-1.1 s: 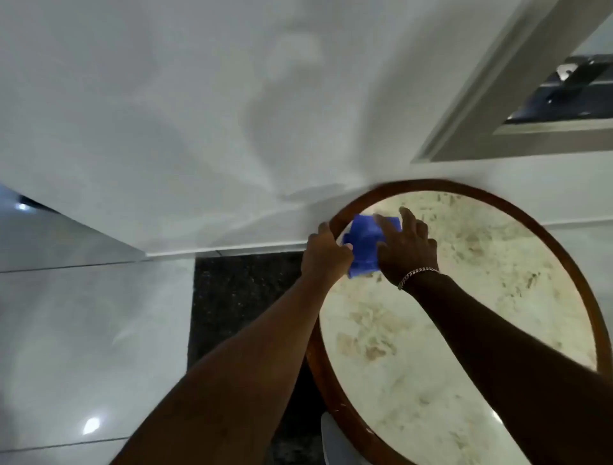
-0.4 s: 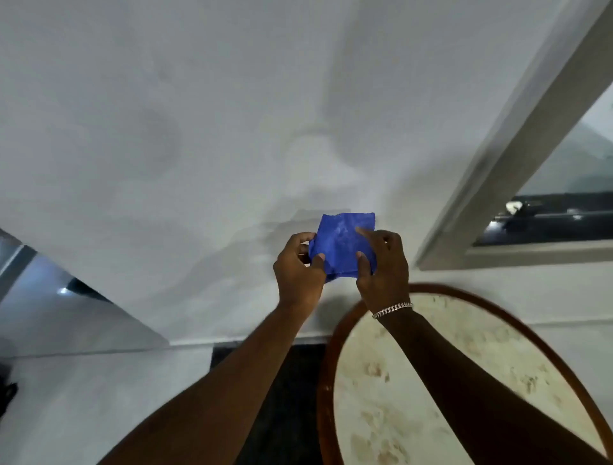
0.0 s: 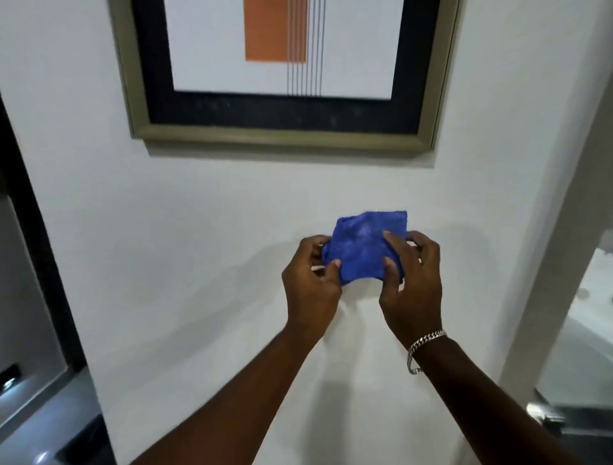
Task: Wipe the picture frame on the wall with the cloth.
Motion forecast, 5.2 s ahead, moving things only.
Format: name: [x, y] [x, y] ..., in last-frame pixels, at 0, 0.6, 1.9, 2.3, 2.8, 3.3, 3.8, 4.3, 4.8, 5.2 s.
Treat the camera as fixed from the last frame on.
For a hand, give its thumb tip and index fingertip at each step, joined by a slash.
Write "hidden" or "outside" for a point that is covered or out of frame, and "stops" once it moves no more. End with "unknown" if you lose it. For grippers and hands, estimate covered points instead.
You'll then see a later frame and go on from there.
blue cloth: [367, 245] [351, 124] [300, 119] [298, 127] [283, 114] [261, 124] [232, 126] [219, 118] [185, 121] [231, 127]
left hand: [337, 255]/[332, 237] [306, 97]/[309, 77] [250, 60]/outside [250, 59]/outside [238, 55]/outside [223, 48]/outside [223, 49]/outside [223, 39]/outside stops
right hand: [390, 250]/[390, 224] [343, 148]/[352, 118] [262, 135]/[301, 104] [282, 125]/[292, 123] [278, 107]/[286, 107] [259, 119]/[262, 124] [228, 123]/[234, 123] [209, 106]/[214, 109] [167, 114]/[174, 105] [230, 123]/[233, 115]

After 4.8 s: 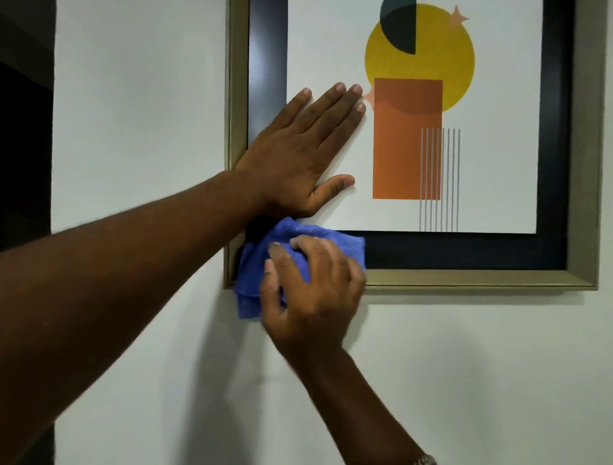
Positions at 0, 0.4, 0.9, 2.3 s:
blue cloth: [298, 266] [353, 270] [471, 272] [536, 278]
left hand: [351, 173]/[357, 99] [349, 174]/[356, 102] [349, 180]/[351, 112] [494, 276]/[487, 265]
right hand: [279, 260]/[282, 247] [354, 267]/[352, 255] [474, 266]/[465, 256] [549, 296]/[539, 268]

